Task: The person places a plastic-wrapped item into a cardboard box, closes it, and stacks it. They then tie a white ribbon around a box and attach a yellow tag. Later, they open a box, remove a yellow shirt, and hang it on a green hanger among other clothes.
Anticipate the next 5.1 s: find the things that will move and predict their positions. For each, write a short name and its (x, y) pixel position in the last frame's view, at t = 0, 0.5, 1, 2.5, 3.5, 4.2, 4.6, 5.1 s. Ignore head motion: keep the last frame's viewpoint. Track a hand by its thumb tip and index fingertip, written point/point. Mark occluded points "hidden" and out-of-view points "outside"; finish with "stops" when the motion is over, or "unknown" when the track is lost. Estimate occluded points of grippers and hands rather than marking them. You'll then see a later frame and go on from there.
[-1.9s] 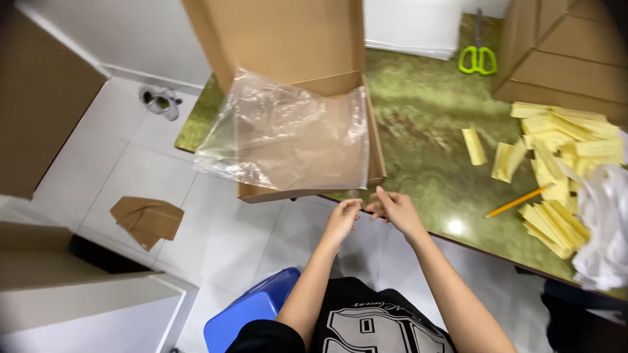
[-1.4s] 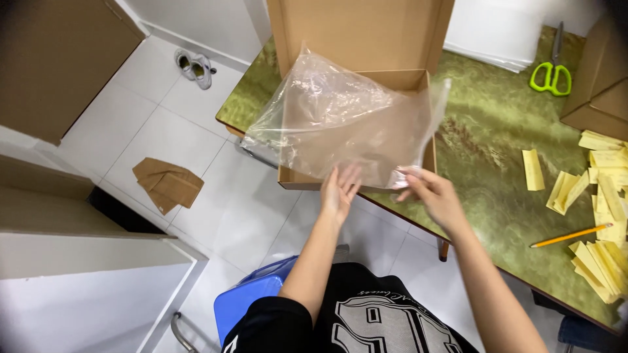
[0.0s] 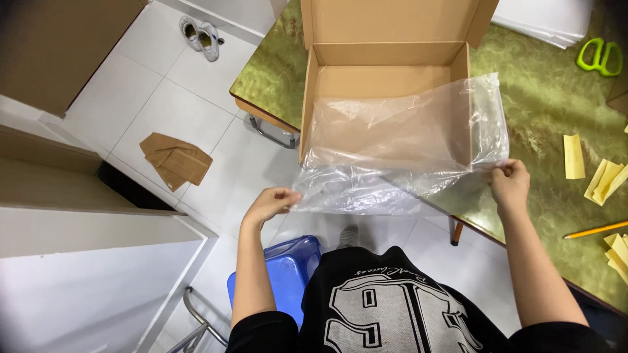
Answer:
clear plastic bag: (402, 152) (403, 152) (404, 133) (400, 143) (396, 141) (388, 146) (392, 151) (354, 166)
left hand: (302, 195)/(299, 200) (307, 147)/(300, 155) (286, 108)/(291, 108) (315, 90)/(310, 92) (310, 61)/(308, 60) (285, 155)/(293, 170) (292, 113)/(295, 115) (252, 136)/(255, 139)
right hand: (499, 173)/(496, 165) (499, 160)/(505, 151) (491, 170)/(490, 165) (511, 135)/(493, 148) (318, 70)/(318, 65) (319, 57)/(318, 60) (303, 94)/(303, 88) (425, 132)/(433, 129)

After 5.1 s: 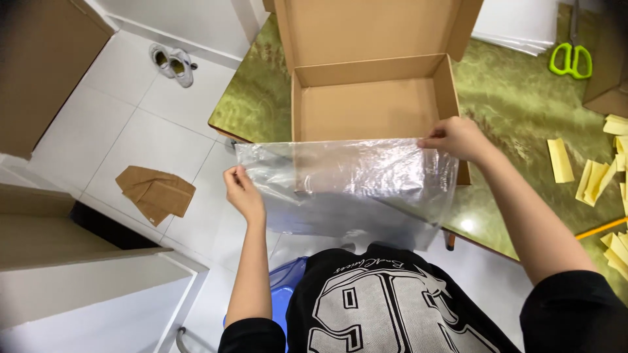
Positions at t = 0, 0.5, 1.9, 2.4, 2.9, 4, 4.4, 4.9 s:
clear plastic bag: (348, 186) (370, 180) (375, 145) (409, 146) (413, 164) (383, 154) (422, 116) (417, 154)
left hand: (238, 167)/(241, 170) (340, 114)/(338, 101) (362, 40)/(358, 51) (352, 50)/(353, 65) (341, 144)/(336, 141) (303, 127)/(300, 129) (310, 59)/(321, 53) (343, 146)/(332, 141)
right hand: (418, 147)/(425, 143) (433, 127)/(448, 103) (457, 123)/(453, 123) (547, 105)/(540, 128) (524, 144)/(509, 151) (476, 160)/(470, 163) (584, 100)/(568, 110) (494, 139)/(518, 118)

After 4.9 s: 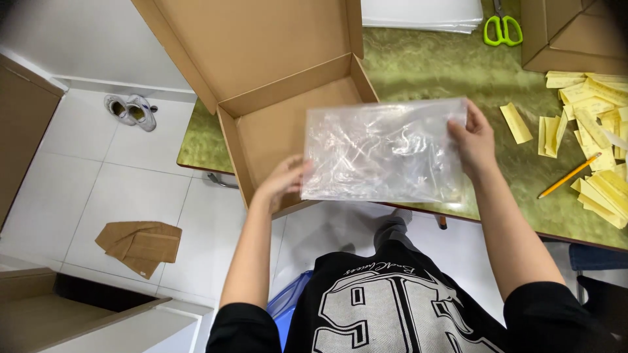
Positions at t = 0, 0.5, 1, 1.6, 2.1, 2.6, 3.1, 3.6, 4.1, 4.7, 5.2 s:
clear plastic bag: (385, 151) (381, 158) (411, 130) (491, 51) outside outside stops
plain cardboard mailer box: (294, 113) (294, 113) (294, 113) (294, 113) (294, 113) (294, 113) (294, 113) (295, 114) (308, 113) (317, 127) (333, 126)
left hand: (313, 161)/(302, 157) (317, 161)/(311, 156) (396, 125)/(389, 115) (472, 14)/(470, 10) (402, 31)/(398, 28) (383, 64)/(387, 69) (335, 106)/(339, 107) (234, 194)/(219, 185) (241, 177)/(246, 186) (243, 188)/(261, 187) (248, 179)/(265, 180)
right hand: (449, 122)/(465, 99) (437, 169)/(440, 168) (441, 179)/(447, 172) (515, 69)/(514, 61) outside/(463, 5) (430, 18)/(424, 36) outside outside/(352, 0) (389, 40)/(387, 34) (416, 142)/(399, 121) (430, 138)/(426, 128)

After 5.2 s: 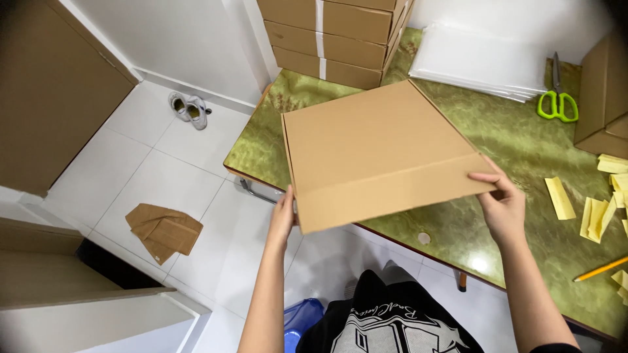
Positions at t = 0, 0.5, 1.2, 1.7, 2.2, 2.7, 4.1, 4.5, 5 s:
plain cardboard mailer box: (378, 157) (396, 152) (406, 114) (402, 120) (402, 142) (401, 147) (420, 154) outside outside
left hand: (291, 187)/(304, 192) (255, 151)/(270, 149) (311, 108)/(283, 89) (307, 111)/(287, 97) (272, 139)/(262, 112) (255, 144)/(261, 120) (287, 132)/(305, 107) (460, 7)/outside outside
right hand: (473, 187)/(472, 177) (525, 133)/(529, 132) (540, 90)/(537, 75) (531, 96)/(535, 83) (534, 95)/(536, 79) (536, 94)/(531, 83) (575, 141)/(569, 117) outside unknown

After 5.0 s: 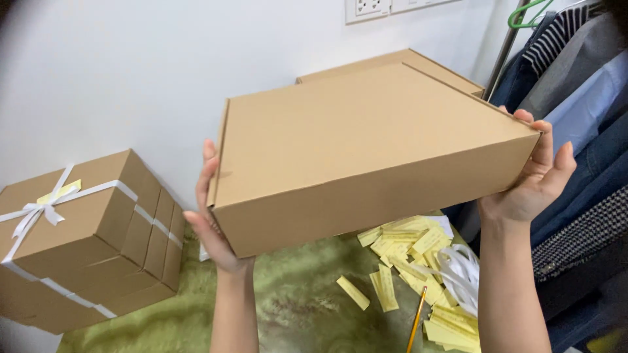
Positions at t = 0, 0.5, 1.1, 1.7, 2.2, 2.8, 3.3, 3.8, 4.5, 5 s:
plain cardboard mailer box: (368, 157) (411, 91) (388, 76) (394, 86) hidden hidden hidden hidden hidden hidden
cardboard box with white ribbon bow: (64, 216) (64, 216) (64, 216) (64, 216) (64, 216) (64, 216) (64, 230) (78, 234) (130, 275) (202, 324)
left hand: (187, 212)/(216, 163) (350, 141)/(312, 114) (362, 158)/(371, 126) (324, 231)/(322, 201) (238, 294)/(229, 277) (91, 344)/(99, 329) (67, 343)/(81, 330) outside/(59, 350) outside outside
right hand: (568, 147)/(535, 130) (485, 131)/(527, 103) (419, 132)/(436, 99) (378, 203)/(395, 172) (302, 264)/(300, 252) (127, 252)/(130, 252) (87, 234)/(126, 244) (100, 238)/(144, 236) (224, 280)/(229, 280) (293, 300)/(286, 295)

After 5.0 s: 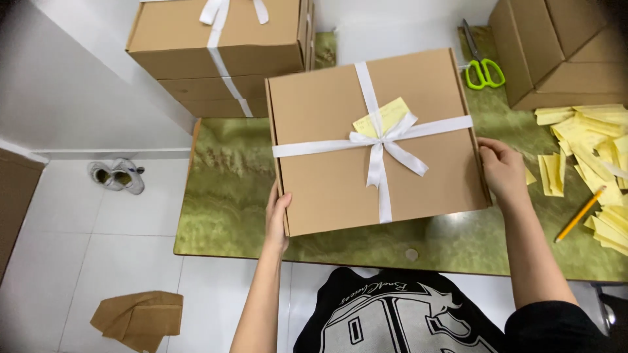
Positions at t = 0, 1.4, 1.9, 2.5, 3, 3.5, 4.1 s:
cardboard box with white ribbon bow: (376, 143) (377, 156) stops
yellow paper note: (381, 118) (392, 140) (388, 131) (375, 137) (373, 144) (369, 141) (367, 145)
left hand: (289, 195)/(285, 175) (364, 169)/(361, 156) (378, 157)/(365, 127) (365, 157)/(366, 127) (360, 153)/(362, 148) (345, 153)/(357, 143) (362, 153)/(358, 141)
right hand: (485, 149)/(472, 142) (412, 136)/(412, 136) (414, 125)/(415, 128) (395, 136)/(394, 138) (394, 128)/(392, 135) (389, 140)/(390, 143) (390, 147)/(399, 128)

